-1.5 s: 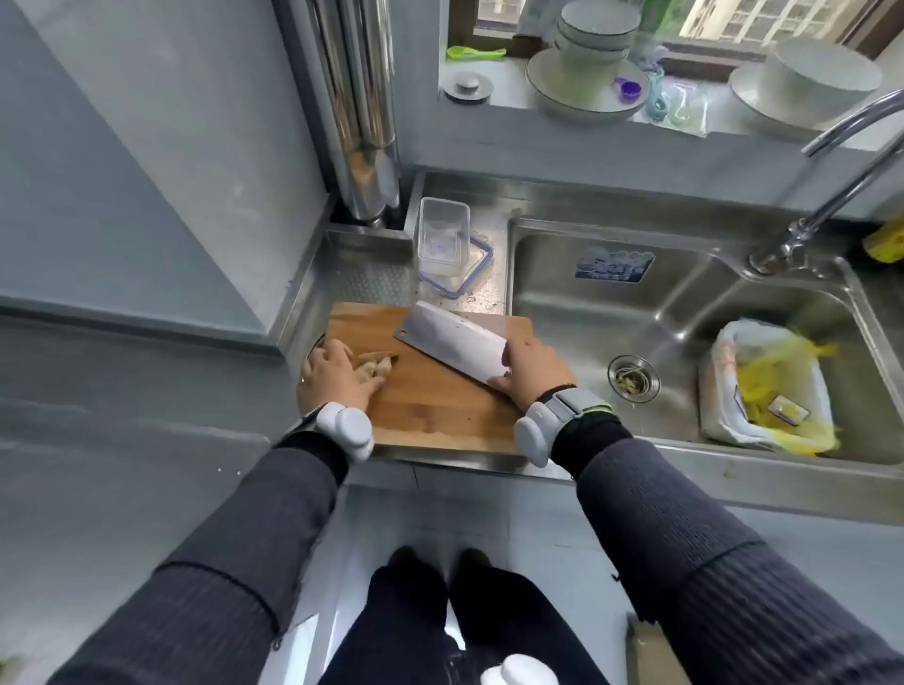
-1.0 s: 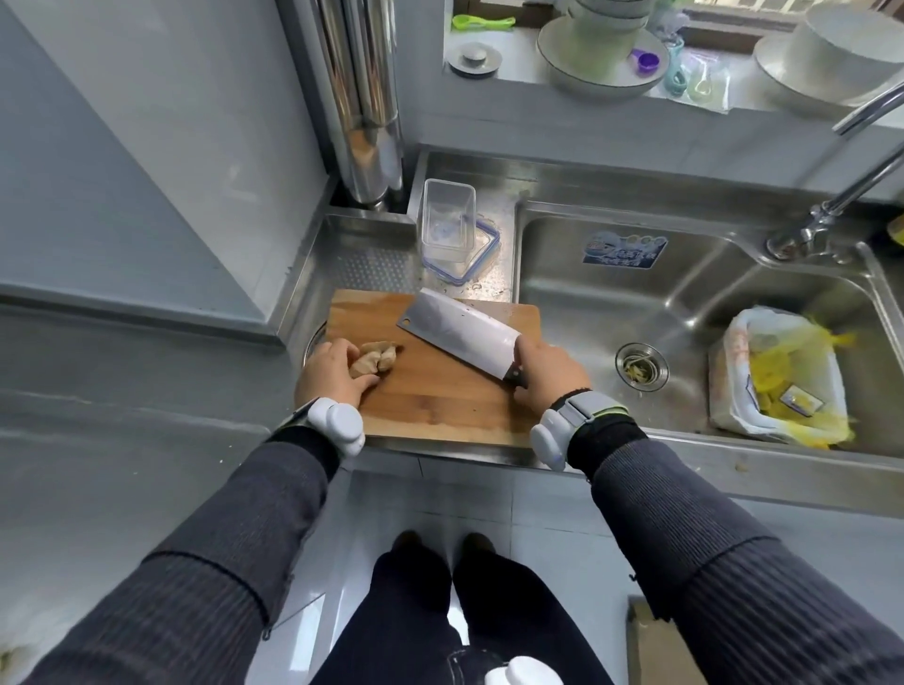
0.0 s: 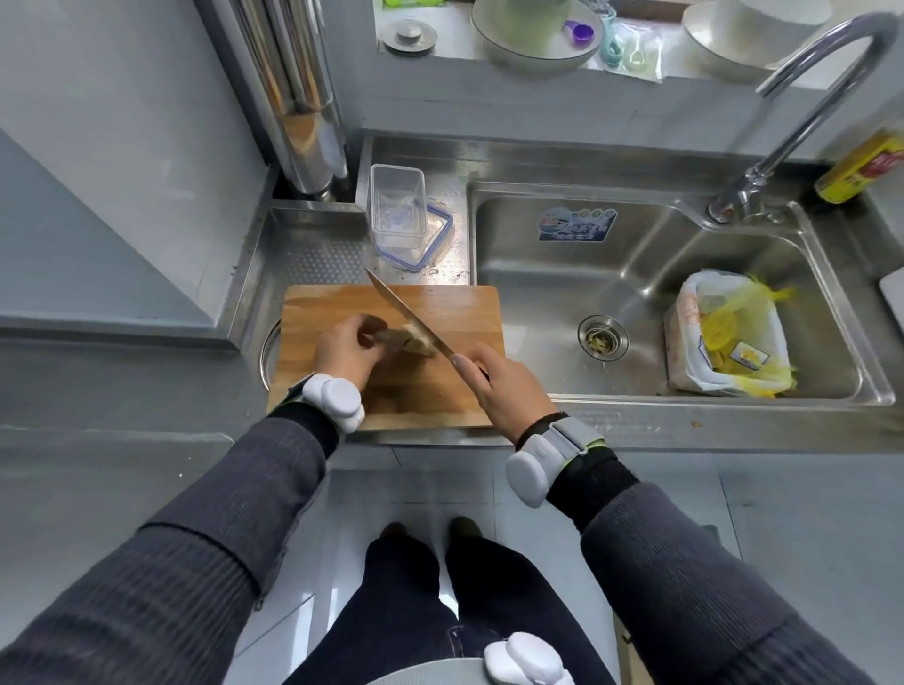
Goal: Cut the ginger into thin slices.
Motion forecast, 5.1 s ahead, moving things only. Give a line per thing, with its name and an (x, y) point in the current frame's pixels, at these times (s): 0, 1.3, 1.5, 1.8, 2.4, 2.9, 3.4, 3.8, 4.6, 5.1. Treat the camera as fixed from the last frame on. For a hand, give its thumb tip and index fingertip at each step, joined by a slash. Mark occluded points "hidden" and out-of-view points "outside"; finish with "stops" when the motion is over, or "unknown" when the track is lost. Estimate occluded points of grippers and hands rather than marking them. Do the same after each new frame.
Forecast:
steel cleaver: (412, 316) (401, 307) (401, 304) (395, 299) (403, 302) (399, 300) (405, 298) (400, 302) (395, 302) (404, 300)
left hand: (391, 344)/(384, 327) (387, 325)/(387, 319) stops
right hand: (455, 356)/(463, 370) (437, 341)/(449, 365) (437, 340)/(445, 362) (429, 334)/(433, 355) (438, 341)/(442, 365) (432, 336)/(437, 359) (437, 328)/(437, 358) (436, 339)/(434, 362) (426, 338)/(427, 360) (433, 334)/(431, 362)

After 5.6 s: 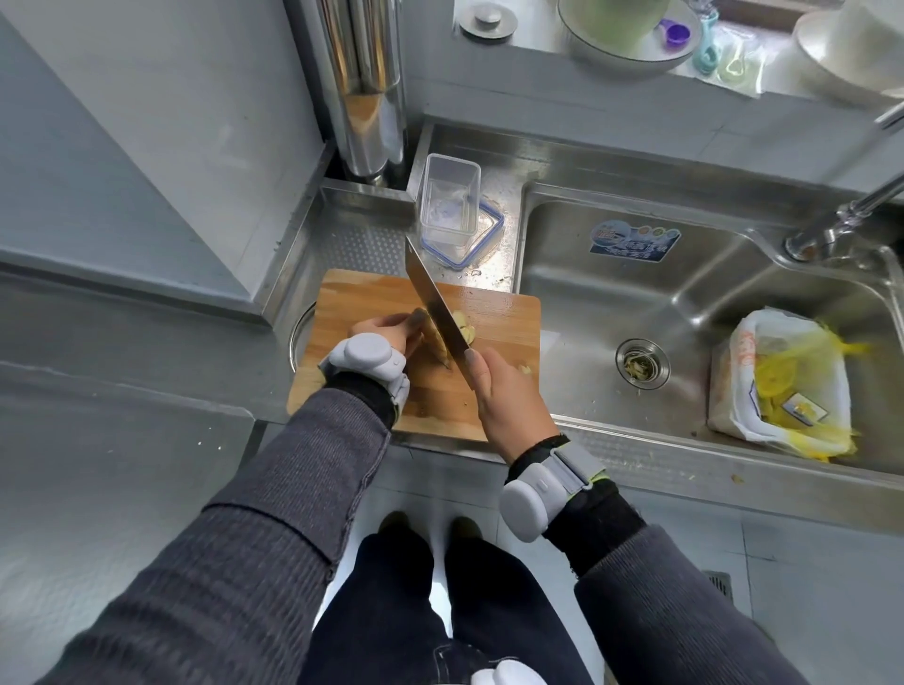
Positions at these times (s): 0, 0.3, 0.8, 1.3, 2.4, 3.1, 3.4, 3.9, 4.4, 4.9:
steel cleaver: (435, 298) (439, 305) (434, 300) (429, 290) (425, 297) (442, 311) (434, 321) (421, 318) (411, 321) (412, 309)
ginger: (432, 335) (431, 335) (432, 335) (431, 334) (410, 347) (401, 335) (414, 349) (412, 350) stops
left hand: (424, 315)/(422, 319) (425, 316)/(423, 320) (420, 315)/(423, 316) (414, 319)/(409, 316) (387, 337)/(396, 305) (389, 343)/(377, 329) (405, 373)/(398, 355) (409, 367)/(400, 368) stops
right hand: (468, 348)/(462, 373) (472, 354)/(467, 380) (467, 335)/(462, 367) (457, 321)/(453, 353) (455, 340)/(453, 369) (467, 352)/(466, 383) (460, 364)/(461, 392) (446, 364)/(450, 390) (444, 364)/(451, 386) (449, 350)/(448, 377)

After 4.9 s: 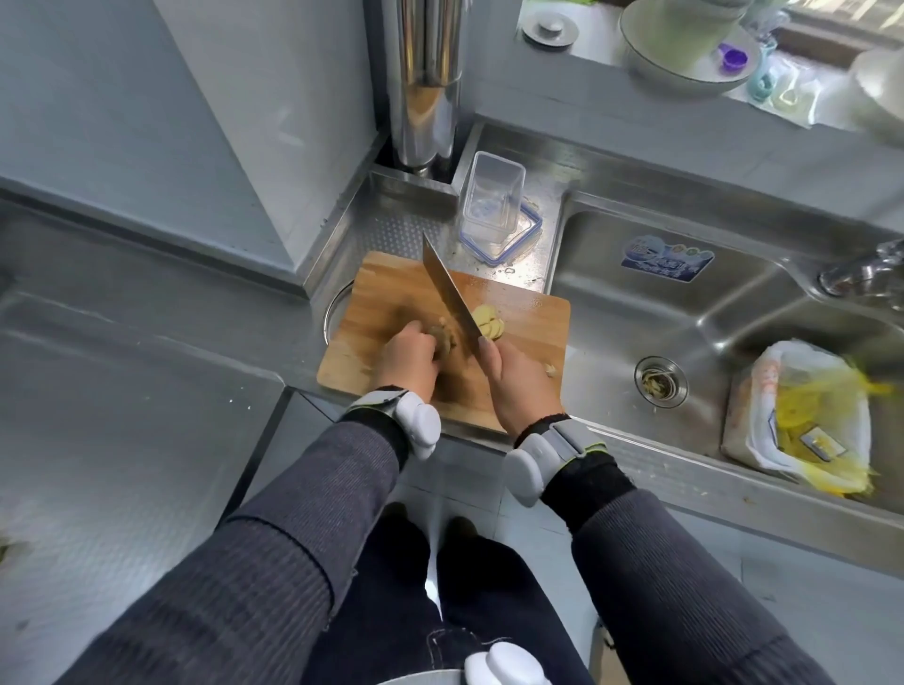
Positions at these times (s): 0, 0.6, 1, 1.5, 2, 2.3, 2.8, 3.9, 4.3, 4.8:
steel cleaver: (452, 294) (446, 295) (439, 298) (439, 295) (435, 293) (450, 305) (430, 317) (423, 312) (421, 295) (427, 314)
left hand: (438, 346)/(430, 349) (434, 346)/(429, 349) (432, 348)/(426, 352) (429, 348)/(426, 351) (446, 354)/(428, 343) (418, 340)/(430, 330) (429, 336)/(417, 342) stops
right hand: (484, 337)/(478, 364) (474, 330)/(472, 363) (467, 338)/(473, 367) (469, 335)/(471, 367) (462, 334)/(463, 362) (481, 343)/(479, 373) (465, 355)/(472, 383) (459, 348)/(464, 379) (454, 332)/(453, 359) (463, 347)/(471, 382)

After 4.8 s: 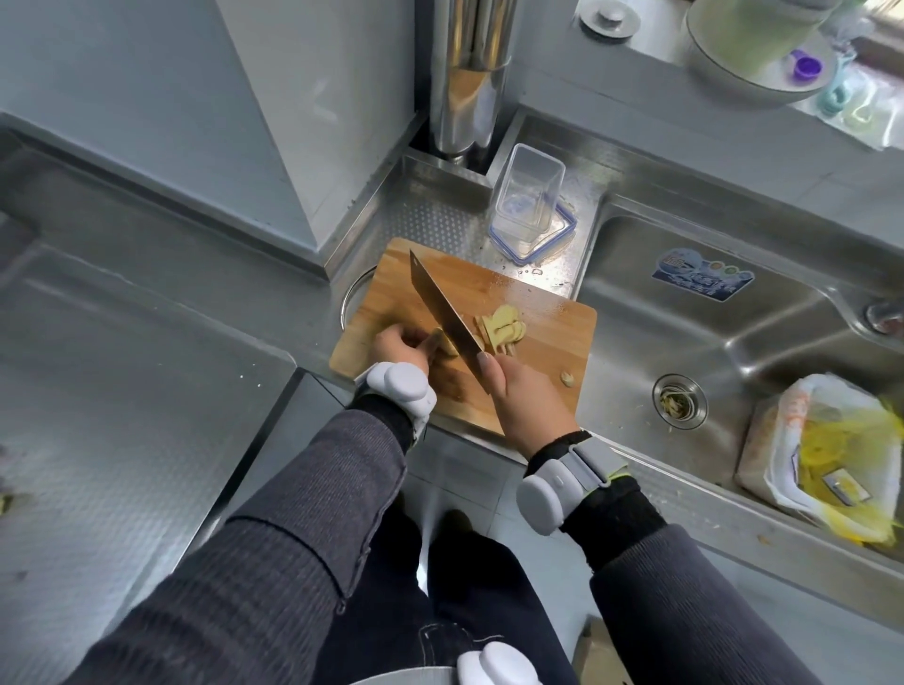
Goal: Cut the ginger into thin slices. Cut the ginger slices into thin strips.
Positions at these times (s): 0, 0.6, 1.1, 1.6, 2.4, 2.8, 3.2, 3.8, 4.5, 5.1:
steel cleaver: (446, 311) (434, 299) (441, 306) (444, 312) (444, 294) (521, 298) (487, 312) (448, 313) (526, 364) (588, 336)
ginger: (446, 345) (442, 345) (439, 346) (438, 347) (439, 342) (472, 336) (462, 338) (433, 337) stops
left hand: (441, 329)/(429, 341) (440, 330)/(427, 342) (437, 333)/(431, 343) (435, 334)/(432, 342) (438, 335)/(433, 348) (421, 317)/(432, 339) (416, 322)/(422, 341) (384, 281)/(379, 274) (543, 284)/(536, 279) (532, 357)/(534, 356)
right hand: (481, 350)/(485, 385) (467, 335)/(470, 370) (476, 345)/(476, 378) (472, 347)/(471, 382) (470, 344)/(471, 377) (529, 342)/(542, 367) (499, 354)/(514, 377) (463, 364)/(508, 357) (526, 402)/(562, 375) (589, 379)/(576, 388)

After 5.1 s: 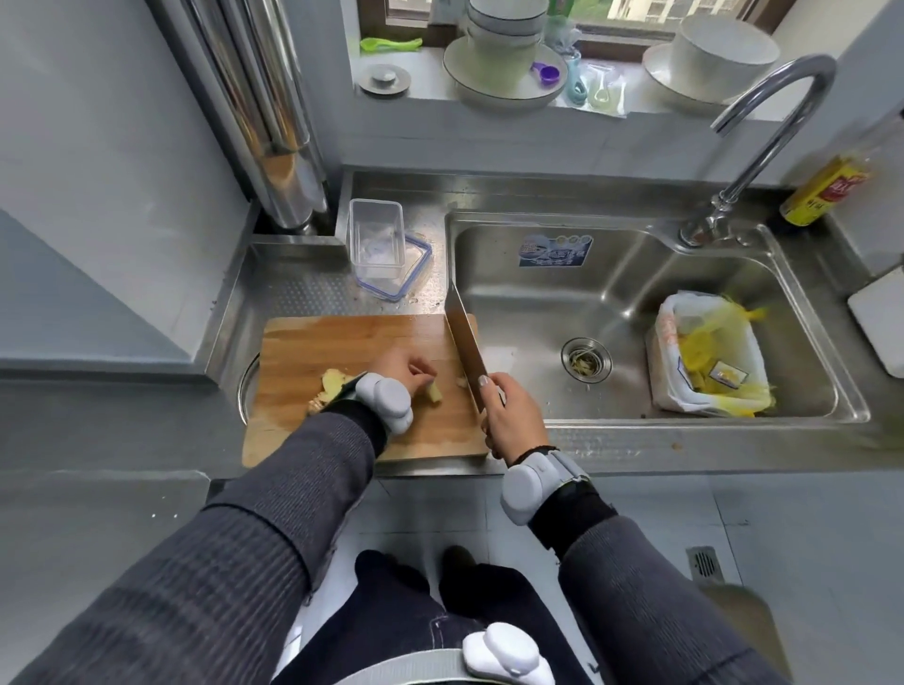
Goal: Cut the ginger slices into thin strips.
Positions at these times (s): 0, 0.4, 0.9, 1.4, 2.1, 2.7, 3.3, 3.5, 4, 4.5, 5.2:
steel cleaver: (465, 340) (448, 335) (434, 335) (420, 353) (425, 357) (409, 341) (425, 333) (414, 350) (430, 345) (431, 342) (440, 339)
ginger: (332, 387) (332, 387) (332, 387) (332, 387) (332, 387) (344, 394) (347, 394) (350, 397) (357, 403) (372, 387) (408, 372)
left hand: (430, 377)/(432, 375) (415, 370)/(416, 358) (414, 407)/(410, 365) (418, 419)/(416, 365) (416, 415)/(400, 363) (373, 397)/(338, 362) (351, 409)/(346, 384) (343, 402)/(348, 385) (355, 395)/(366, 369) (370, 366)/(364, 361) (397, 365)/(399, 362)
right hand: (480, 377)/(474, 388) (469, 375)/(465, 388) (462, 377)/(464, 383) (452, 391)/(452, 390) (454, 409)/(449, 404) (440, 383)/(444, 388) (448, 382)/(447, 388) (443, 396)/(439, 397) (457, 386)/(456, 396) stops

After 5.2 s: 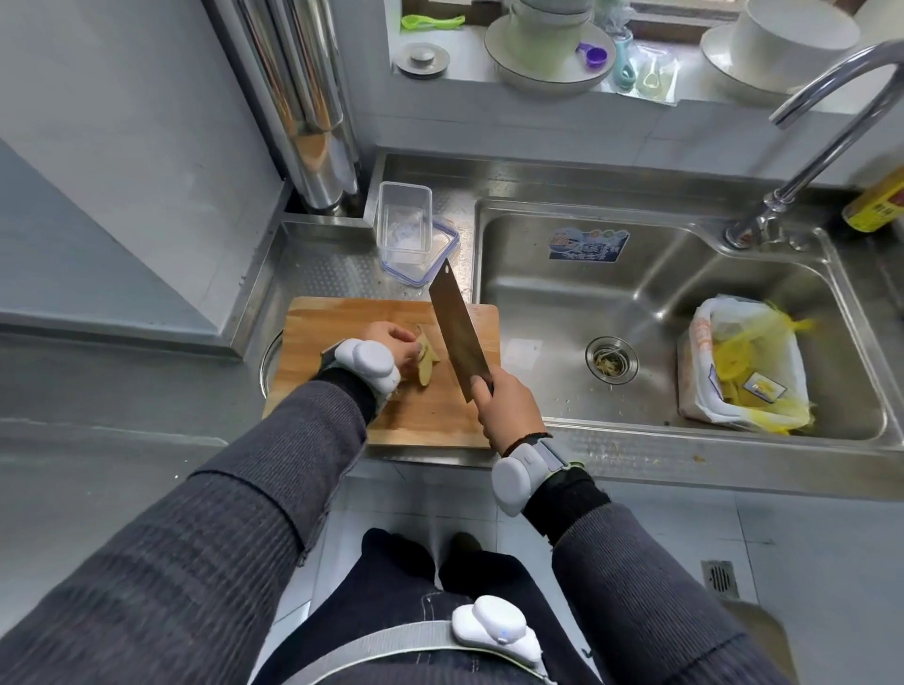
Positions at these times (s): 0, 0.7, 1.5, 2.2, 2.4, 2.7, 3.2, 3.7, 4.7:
steel cleaver: (459, 329) (440, 344) (441, 349) (438, 348) (434, 345) (424, 324) (430, 347) (431, 341) (429, 349)
left hand: (415, 352)/(417, 348) (426, 386)/(423, 358) (429, 388)/(424, 352) (425, 386)/(421, 352) (427, 385)/(422, 353) (428, 385)/(421, 351) (419, 390)/(417, 367) (424, 402)/(421, 367) (420, 403)/(419, 370)
right hand: (475, 376)/(472, 384) (470, 389)/(473, 373) (472, 399)/(465, 382) (468, 399)/(460, 380) (463, 392)/(462, 381) (452, 375)/(452, 370) (462, 396)/(456, 379) (460, 395)/(457, 379) (460, 400)/(456, 388)

